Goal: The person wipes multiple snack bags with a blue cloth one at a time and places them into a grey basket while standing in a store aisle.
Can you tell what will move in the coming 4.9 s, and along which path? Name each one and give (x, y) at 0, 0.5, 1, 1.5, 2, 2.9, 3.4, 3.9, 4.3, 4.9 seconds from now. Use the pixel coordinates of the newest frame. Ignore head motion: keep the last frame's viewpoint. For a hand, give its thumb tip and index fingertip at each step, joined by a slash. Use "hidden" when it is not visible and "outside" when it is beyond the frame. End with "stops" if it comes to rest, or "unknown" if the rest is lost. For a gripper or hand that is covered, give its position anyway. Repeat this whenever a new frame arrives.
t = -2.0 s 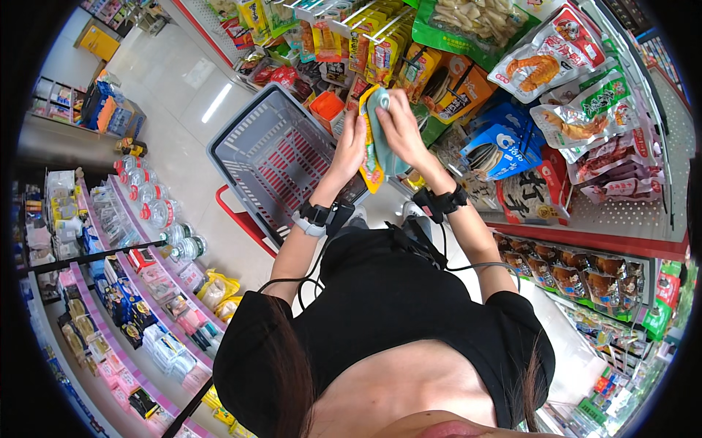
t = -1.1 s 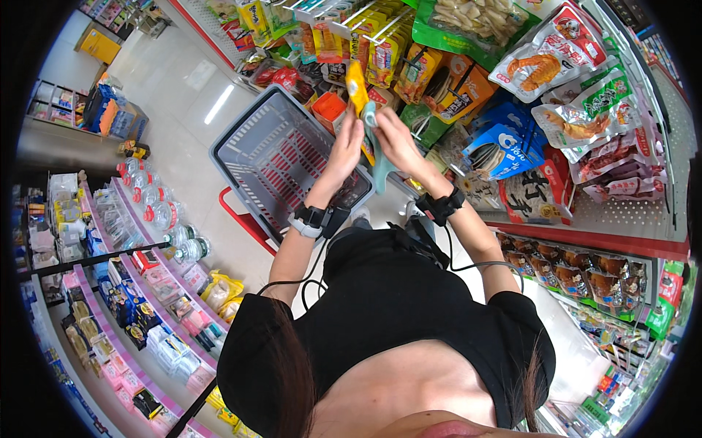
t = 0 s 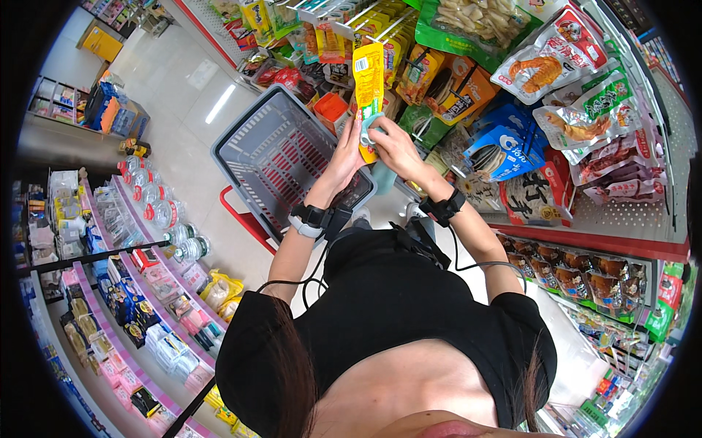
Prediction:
yellow snack packet: (370, 96) (339, 105) (348, 115) (366, 129) (353, 120) (377, 110) (378, 120) (370, 124) (372, 108) (362, 104)
light blue cloth: (381, 159) (378, 169) (387, 158) (381, 153) (396, 146) (386, 147) (389, 154) (385, 153) (379, 140) (385, 154)
left hand: (355, 121)/(370, 117) (353, 124)/(355, 115) (367, 129)/(370, 130) (360, 122)/(372, 112) (338, 113)/(351, 105) (364, 120)/(375, 107) (368, 119)/(383, 110) (351, 116)/(367, 113) (359, 122)/(368, 110) (361, 131)/(369, 119)
right hand: (378, 144)/(371, 137) (390, 162)/(378, 158) (392, 128)/(390, 119) (387, 118)/(387, 111) (422, 107)/(411, 112) (378, 143)/(376, 133) (388, 143)/(381, 136) (379, 141)/(371, 131) (380, 129)/(378, 118) (379, 136)/(374, 125)

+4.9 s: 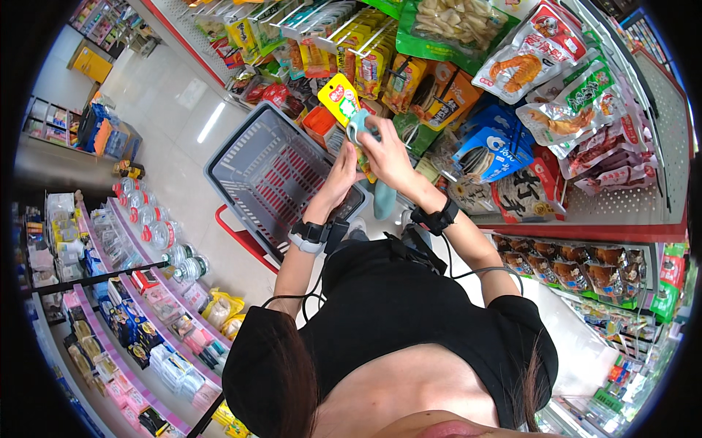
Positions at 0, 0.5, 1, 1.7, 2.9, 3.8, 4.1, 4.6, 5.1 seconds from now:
yellow snack packet: (349, 116) (339, 104) (328, 114) (338, 120) (368, 123) (372, 128) (388, 140) (389, 104) (391, 92)
light blue cloth: (374, 164) (367, 143) (368, 163) (372, 170) (378, 179) (394, 161) (404, 177) (398, 151) (397, 150)
left hand: (349, 143)/(357, 131) (348, 129)/(354, 123) (342, 131)/(353, 128) (347, 139)/(359, 136) (369, 140)/(370, 138) (369, 119)/(374, 118) (391, 120)/(388, 124) (386, 108)/(385, 96) (394, 102)/(401, 84)
right hand: (367, 147)/(362, 137) (371, 154)/(364, 146) (373, 163)/(364, 154) (374, 149)/(375, 142) (378, 152)/(377, 145) (408, 134)/(405, 131) (410, 116)/(405, 115) (402, 93)/(404, 99) (403, 88)/(402, 91)

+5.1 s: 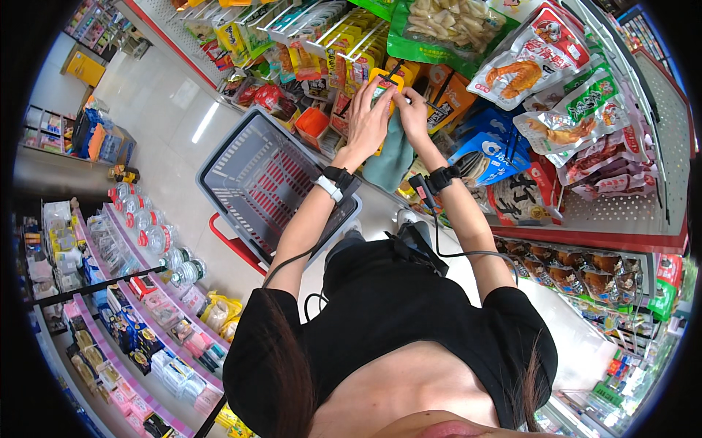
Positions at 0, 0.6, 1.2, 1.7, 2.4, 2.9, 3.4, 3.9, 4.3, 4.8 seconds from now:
yellow snack packet: (383, 99) (388, 90) (401, 80) stops
light blue cloth: (391, 155) (392, 154) (401, 160) (390, 147) (372, 157) (422, 162) (424, 152) (423, 179) (419, 184) (400, 179)
orange sunflower seed bag: (451, 103) (451, 103) (451, 103) (451, 103) (451, 103) (451, 103) (444, 102) (423, 124) (403, 152) (272, 162)
left hand: (386, 107)/(394, 89) (389, 106)/(398, 87) (391, 100)/(403, 76) (398, 153)/(399, 131) (380, 150)/(373, 132) (426, 168)/(430, 140) (380, 163)/(384, 164) (389, 152)/(373, 119) (392, 143)/(389, 131) (261, 172)/(260, 172)
right hand: (395, 92)/(395, 95) (399, 94)/(401, 99) (401, 111)/(404, 107) (405, 100)/(407, 96) (385, 138)/(381, 134) (442, 124)/(448, 128) (447, 114)/(453, 114) (446, 138)/(446, 140) (437, 153)/(434, 152) (402, 150)/(401, 145)

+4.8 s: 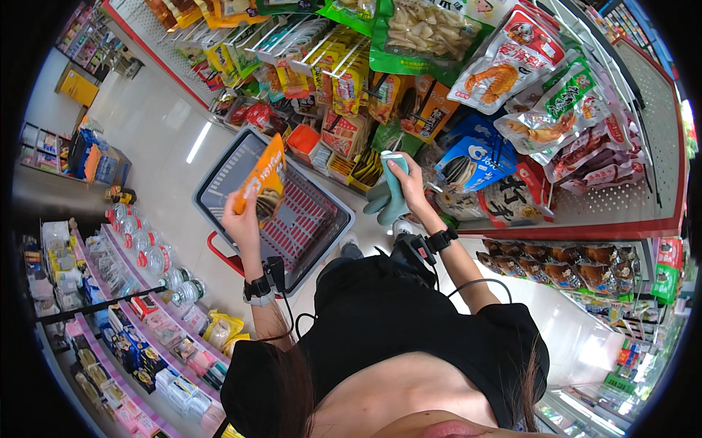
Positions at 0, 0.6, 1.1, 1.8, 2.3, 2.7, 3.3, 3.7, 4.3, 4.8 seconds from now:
light blue cloth: (389, 189) (349, 192) (309, 175) (294, 166) (308, 167) (308, 165) (296, 166) (286, 167) (307, 159) (308, 165)
orange sunflower seed bag: (263, 181) (292, 220) (312, 246) stops
orange sunflower seed bag: (431, 111) (431, 111) (431, 111) (422, 114) (415, 132) (390, 146) (307, 184) (322, 196) (306, 205) (294, 228)
left hand: (255, 191)/(254, 190) (339, 220)/(320, 182) (277, 181)/(274, 169) (272, 178)/(260, 174) (280, 179)/(295, 153) (282, 183)/(293, 155) (294, 177)/(291, 158) (284, 184)/(294, 152) (287, 183)/(294, 152) (291, 183)/(293, 154)
right hand: (390, 161)/(389, 157) (341, 178)/(335, 173) (389, 156)/(401, 140) (436, 101)/(447, 96) (433, 123)/(435, 125) (417, 153)/(419, 153) (350, 163)/(352, 170) (353, 174)/(353, 174) (334, 204)/(330, 206) (423, 119)/(428, 111)

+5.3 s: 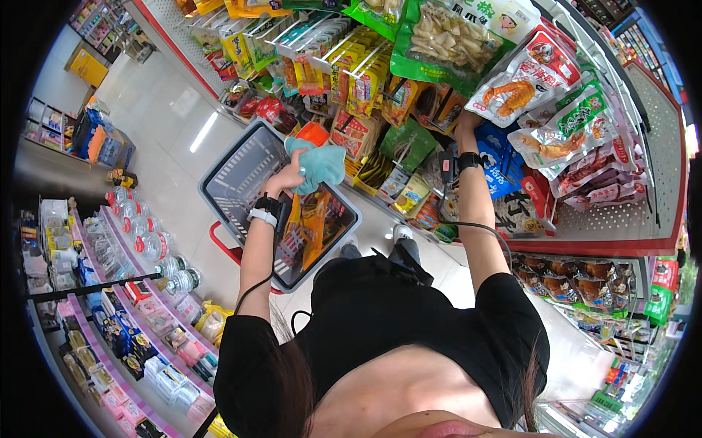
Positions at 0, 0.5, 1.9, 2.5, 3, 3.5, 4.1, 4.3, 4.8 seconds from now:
light blue cloth: (318, 164) (318, 164) (320, 162) (320, 162) (302, 159) (296, 166) (272, 140) (295, 153) (314, 165)
orange sunflower seed bag: (446, 108) (447, 110) (419, 140) (405, 171) (335, 184) (332, 198) (283, 203) (294, 205) (299, 211)
left hand: (301, 177)/(305, 149) (300, 176)/(305, 148) (303, 177)/(307, 147) (302, 178)/(306, 148) (302, 180)/(303, 151) (280, 168)/(282, 162) (253, 122)/(261, 122) (275, 135)/(282, 138) (345, 159)/(348, 158)
right hand: (465, 97)/(474, 93) (466, 97)/(478, 89) (448, 130)/(452, 129) (431, 156)/(433, 156) (385, 157)/(388, 152) (377, 167)/(382, 168) (301, 168)/(304, 168) (316, 191)/(321, 191) (342, 187)/(341, 158)

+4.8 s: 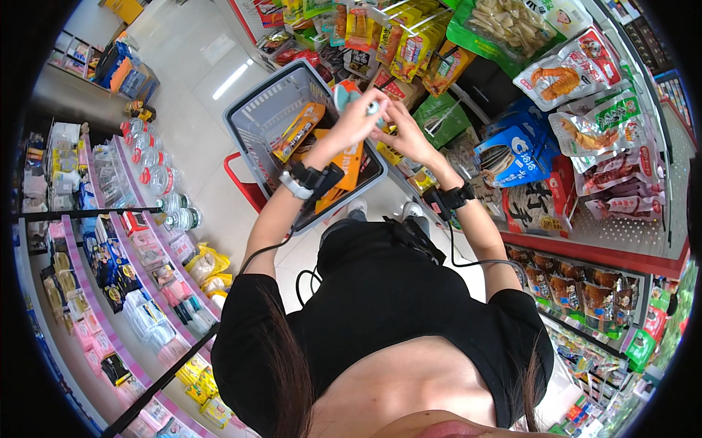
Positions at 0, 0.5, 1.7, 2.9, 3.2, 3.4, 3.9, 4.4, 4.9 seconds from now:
light blue cloth: (353, 104) (402, 183) (405, 137) (463, 119) (471, 114) (468, 109) (475, 101) (475, 94) (473, 92)
left hand: (387, 104)/(388, 105) (429, 144)/(433, 142) (416, 119)/(423, 108) (476, 99)/(477, 91) (477, 97)/(477, 90) (471, 93)/(474, 88) stops
right hand: (376, 133)/(380, 104) (406, 162)/(408, 134) (421, 134)/(420, 128) (476, 105)/(479, 98) (482, 96)/(485, 90) (471, 103)/(476, 96) (481, 94)/(488, 82) (491, 85)/(499, 77) (485, 83)/(493, 75)

